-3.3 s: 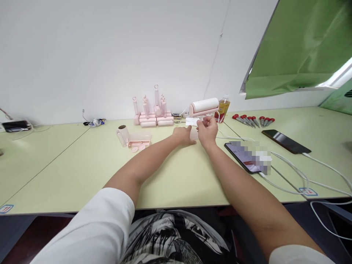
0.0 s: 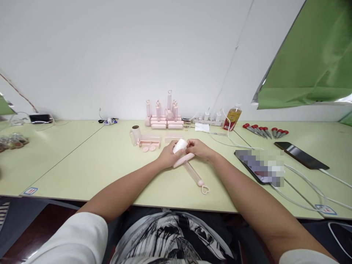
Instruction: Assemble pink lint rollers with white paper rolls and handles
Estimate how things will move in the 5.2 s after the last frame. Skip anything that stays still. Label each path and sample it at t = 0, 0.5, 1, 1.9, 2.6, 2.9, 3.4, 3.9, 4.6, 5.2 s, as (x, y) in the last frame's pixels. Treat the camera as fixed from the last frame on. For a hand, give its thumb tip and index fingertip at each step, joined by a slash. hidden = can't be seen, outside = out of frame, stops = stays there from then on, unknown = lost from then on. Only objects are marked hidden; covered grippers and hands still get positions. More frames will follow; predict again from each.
white paper roll: (180, 146) (174, 148) (173, 143) (173, 141) (188, 135) stops
pink roller holder frame: (184, 160) (184, 160) (184, 160) (184, 160) (184, 160) (184, 160) (184, 160) (191, 156) (178, 150) (177, 153)
round pink end cap: hidden (183, 147) (185, 146) (178, 154) (178, 154) (178, 154) (180, 153) hidden hidden hidden
round pink end cap: hidden (164, 149) (162, 141) (161, 140) (167, 146) hidden hidden hidden hidden hidden
left hand: (184, 151)/(181, 143) (176, 154)/(172, 138) (173, 144)/(163, 138) (170, 139)/(161, 138) (170, 148)/(169, 146) (173, 153)/(177, 155) (178, 153)/(179, 154) (189, 161)/(181, 162) (177, 146)/(175, 145) (182, 153)/(183, 155)
right hand: (186, 152)/(188, 148) (185, 150)/(179, 142) (185, 148)/(180, 143) (183, 146)/(180, 143) (195, 133)/(196, 134) (196, 134)/(195, 134) (193, 138)/(191, 127) (197, 131)/(197, 131) (178, 155)/(178, 156) (180, 160)/(178, 163)

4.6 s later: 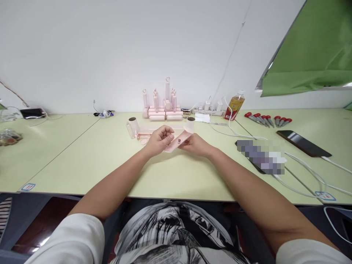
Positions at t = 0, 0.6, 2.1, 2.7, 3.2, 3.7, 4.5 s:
translucent pink handle: hidden hidden (174, 151) (175, 147) (176, 143) (177, 143) (179, 139)
left hand: (177, 137)/(175, 137) (182, 145)/(183, 146) (174, 138)/(174, 136) (167, 135)/(163, 142) (175, 147)/(176, 145) (179, 145)/(178, 146) (181, 151)/(188, 144)
right hand: (178, 147)/(178, 147) (180, 152)/(178, 155) (178, 153)/(177, 153) (177, 144)/(182, 146) (174, 139)/(180, 148) (176, 138)/(181, 147) (179, 134)/(178, 141)

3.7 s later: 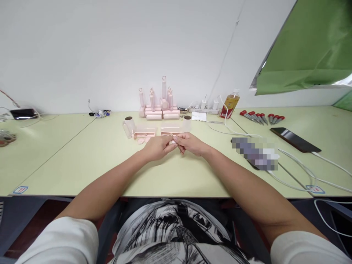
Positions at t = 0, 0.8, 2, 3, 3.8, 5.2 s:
white paper roll: (187, 124) (187, 124) (187, 124) (186, 123) (191, 117) (166, 134)
translucent pink handle: (174, 142) (175, 138) (193, 128) hidden (194, 127) (194, 127)
left hand: (176, 144)/(175, 145) (178, 149)/(185, 142) (177, 155)/(178, 151) (176, 155)/(178, 151) (176, 153)/(177, 149) (174, 141)/(169, 138)
right hand: (173, 137)/(178, 146) (175, 133)/(175, 140) (195, 135)/(196, 135) (192, 132)/(190, 125) (196, 119)/(197, 120) (176, 146)/(175, 147)

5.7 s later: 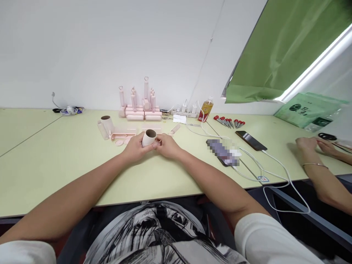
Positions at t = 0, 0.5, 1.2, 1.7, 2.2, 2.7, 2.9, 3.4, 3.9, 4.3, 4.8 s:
white paper roll: (149, 138) (152, 141) (151, 140) (150, 138) (150, 137) (149, 139) (149, 139) (150, 139) (135, 131) (139, 136) (141, 133)
round pink end cap: hidden (159, 132) (154, 133) (153, 132) (153, 131) (152, 134) (152, 133) (153, 134) (133, 121) (135, 124) (128, 126)
round pink end cap: (148, 141) (148, 141) (148, 141) (148, 141) (148, 141) (148, 141) (148, 141) (148, 141) (148, 141) (151, 143) (154, 146)
left hand: (157, 145)/(154, 139) (158, 148)/(157, 142) (158, 147)/(155, 139) (157, 144)/(154, 139) (156, 143)/(151, 141) (156, 145)/(152, 140) (156, 144)/(152, 140) (156, 145)/(153, 139) (139, 127)/(133, 121) (141, 128)/(135, 125) (140, 126)/(132, 123)
right hand: (155, 145)/(154, 146) (158, 131)/(154, 127) (158, 134)/(158, 134) (156, 139)/(156, 127) (169, 134)/(188, 109) (159, 150)/(147, 130) (158, 149)/(148, 129) (159, 145)/(160, 119) (155, 149)/(147, 139) (152, 153)/(150, 147) (155, 149)/(154, 149)

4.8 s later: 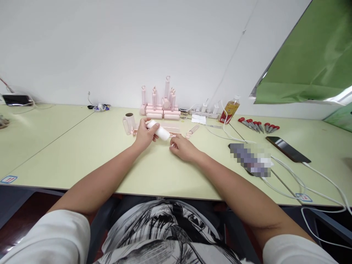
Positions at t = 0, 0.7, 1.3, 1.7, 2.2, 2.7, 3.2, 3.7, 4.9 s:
white paper roll: (159, 131) (161, 127) (169, 134) (169, 138) (168, 139) (167, 139) (166, 135) (164, 136) (159, 133)
pink roller holder frame: (173, 135) (173, 135) hidden hidden hidden hidden hidden hidden (168, 151)
round pink end cap: (172, 144) (175, 141) (182, 132) (177, 133) (174, 134) (173, 134) (171, 129) (167, 130) (160, 123)
left hand: (160, 124)/(152, 121) (163, 129)/(152, 125) (169, 139)/(160, 132) (175, 146)/(173, 138) (173, 148)/(172, 137) (173, 148)/(172, 137) (172, 143)/(170, 134) (171, 142)/(168, 133) (163, 128)/(161, 124)
right hand: (172, 147)/(171, 147) (175, 144)/(175, 140) (181, 130)/(183, 129) (176, 134)/(179, 132) (173, 139)/(176, 135) (174, 138)/(174, 135) (177, 137)/(176, 125) (174, 141)/(169, 129) (177, 148)/(174, 148)

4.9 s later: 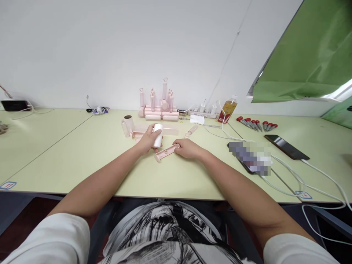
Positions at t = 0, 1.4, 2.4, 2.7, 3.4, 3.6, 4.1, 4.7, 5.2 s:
white paper roll: (158, 135) (165, 147) (167, 143) (166, 141) (164, 145) (163, 145) (163, 145) stops
round pink end cap: (158, 125) (173, 138) hidden hidden (169, 144) (169, 145) (168, 144) (168, 142) (168, 141)
left hand: (162, 130)/(159, 126) (173, 142)/(173, 139) (171, 146)/(174, 134) (170, 146)/(173, 133) (171, 152)/(170, 145) (172, 155)/(169, 146) (172, 154)/(167, 147) (172, 152)/(165, 145) (171, 149)/(165, 144)
right hand: (176, 149)/(173, 149) (173, 147)/(180, 151) (171, 139)/(172, 145) (170, 138)/(173, 144) (166, 148)/(172, 145) (166, 150)/(172, 146) (165, 147)/(171, 145) (166, 147)/(170, 141) (165, 147)/(167, 142)

